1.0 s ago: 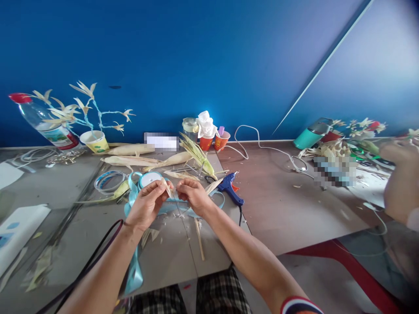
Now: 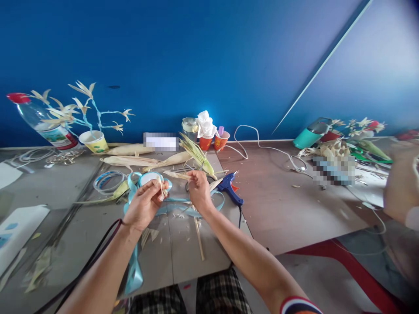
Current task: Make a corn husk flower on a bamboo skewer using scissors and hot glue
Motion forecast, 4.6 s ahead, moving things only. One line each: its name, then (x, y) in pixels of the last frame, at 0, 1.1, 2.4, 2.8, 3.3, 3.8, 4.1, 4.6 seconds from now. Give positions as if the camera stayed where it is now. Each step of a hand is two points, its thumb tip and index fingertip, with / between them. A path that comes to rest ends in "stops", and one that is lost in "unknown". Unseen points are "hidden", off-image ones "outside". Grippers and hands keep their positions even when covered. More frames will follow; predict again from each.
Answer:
corn husk flower on thin stem: (162, 188) (166, 187) (170, 184) (167, 187) (167, 187) (176, 181) stops
left hand: (162, 183)/(160, 191) (167, 185)/(166, 190) (165, 184)/(164, 186) (164, 183)/(166, 185) (161, 183)/(163, 183) (174, 188)/(174, 184) (175, 190)/(171, 187) (173, 187)/(171, 189)
right hand: (189, 179)/(186, 179) (171, 190)/(174, 195) (170, 190)/(171, 186) (179, 185)/(180, 188) (171, 191)/(173, 195) (179, 183)/(179, 187) (179, 184)/(179, 186) (184, 180)/(185, 185)

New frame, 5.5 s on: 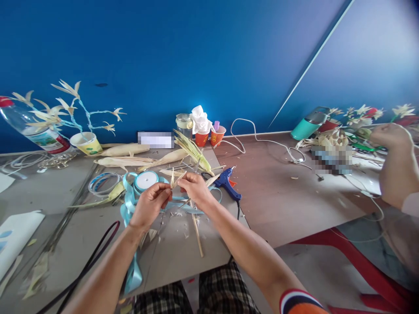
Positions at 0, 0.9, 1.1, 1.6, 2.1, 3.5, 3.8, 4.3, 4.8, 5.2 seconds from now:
corn husk flower on thin stem: (174, 181) (176, 181) (175, 181) (174, 181) (160, 175) (163, 179) (161, 180) (156, 173) stops
blue hot glue gun: (225, 181) (225, 181) (225, 181) (225, 181) (225, 181) (214, 177) (197, 177) (195, 176) (180, 195) (180, 195)
left hand: (173, 190)/(171, 190) (172, 190)/(173, 191) (172, 190)/(172, 192) (171, 189)/(171, 190) (159, 184)/(159, 182) (159, 193)/(161, 189) (157, 193)/(159, 192) (156, 185)/(157, 183) (158, 184)/(159, 187) (157, 184)/(159, 186)
right hand: (178, 181)/(181, 185) (178, 183)/(176, 187) (177, 182)/(176, 187) (177, 179)/(176, 184) (209, 167)/(207, 167) (214, 188)/(211, 178) (199, 185)/(197, 177) (193, 195)/(189, 187) (183, 207)/(185, 201) (181, 206)/(187, 201)

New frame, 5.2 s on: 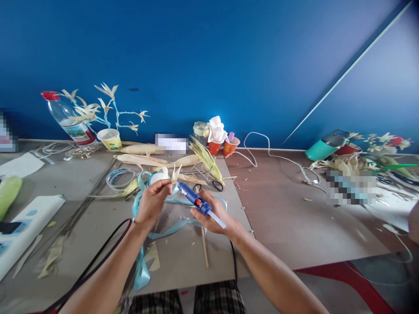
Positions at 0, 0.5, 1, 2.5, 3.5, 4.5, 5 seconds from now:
blue hot glue gun: (194, 199) (194, 199) (194, 200) (194, 201) (196, 197) (230, 185) (239, 196)
right hand: (194, 210)/(199, 207) (193, 211)/(200, 207) (193, 211)/(199, 208) (193, 211)/(200, 209) (194, 208)/(202, 207) (233, 195)/(233, 187) (239, 191)/(234, 187)

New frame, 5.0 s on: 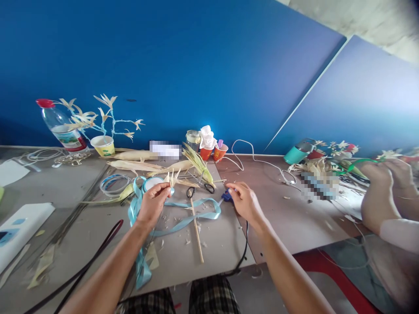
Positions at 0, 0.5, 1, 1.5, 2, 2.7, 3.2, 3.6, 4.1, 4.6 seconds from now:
left hand: (172, 188)/(172, 187) (173, 191)/(175, 189) (175, 192)/(177, 191) (174, 194)/(179, 194) (176, 192)/(175, 194) (176, 196)/(172, 197) (176, 194)/(173, 196) (179, 194)/(175, 200) (174, 191)/(170, 195) (172, 191)/(171, 194)
right hand: (228, 191)/(224, 188) (180, 189)/(178, 189) (177, 189)/(179, 189) (177, 192)/(181, 193) (175, 191)/(180, 194) (175, 196)/(183, 201) (176, 195)/(184, 202) (178, 197)/(180, 201) (193, 189)/(189, 187) (194, 187)/(191, 186)

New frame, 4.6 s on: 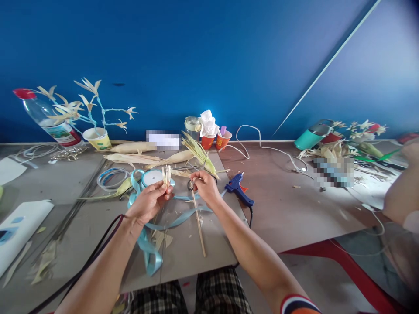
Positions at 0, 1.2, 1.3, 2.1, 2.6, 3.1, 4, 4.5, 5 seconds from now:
corn husk flower on thin stem: (166, 178) (144, 168) (148, 167) (151, 171) (160, 173) (155, 171) (166, 175) (178, 181) (182, 185)
light blue ribbon with spool: (136, 194) (154, 224) (154, 224) (152, 228) (155, 228) (158, 224) (172, 201) (174, 211) hidden
left hand: (169, 185)/(169, 189) (152, 179)/(147, 181) (153, 179)/(149, 181) (155, 180)/(153, 183) (160, 180)/(159, 186) (157, 179)/(156, 184) (169, 186)/(165, 186) (178, 191)/(175, 191) (182, 194)/(179, 193)
right hand: (194, 179)/(191, 178) (173, 198)/(161, 189) (171, 200)/(160, 193) (168, 205)/(159, 200) (171, 200)/(165, 197) (172, 195)/(167, 190) (197, 176)/(190, 175) (184, 180)/(181, 181) unknown

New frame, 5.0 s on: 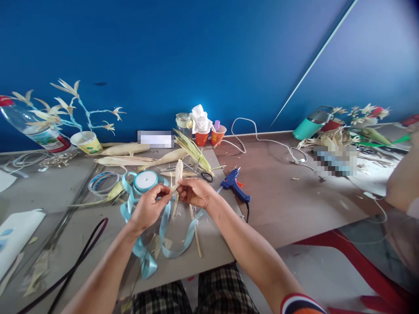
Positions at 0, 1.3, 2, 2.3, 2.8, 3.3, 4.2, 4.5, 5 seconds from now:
corn husk flower on thin stem: (174, 187) (162, 179) (144, 176) (155, 176) (138, 171) (140, 173) (162, 186) (168, 188) (173, 188)
bamboo stick: (196, 230) (197, 169) (200, 170) (190, 172) (176, 181) (185, 197) hidden hidden hidden
light blue ribbon with spool: hidden (163, 216) (162, 198) (164, 199) (159, 196) (158, 200) (168, 205) stops
left hand: (173, 195)/(171, 195) (167, 189)/(163, 190) (151, 182)/(148, 182) (158, 185)/(154, 186) (144, 180)/(142, 182) (148, 183)/(145, 184) (165, 189)/(162, 189) (168, 191)/(167, 191) (169, 193)/(170, 194)

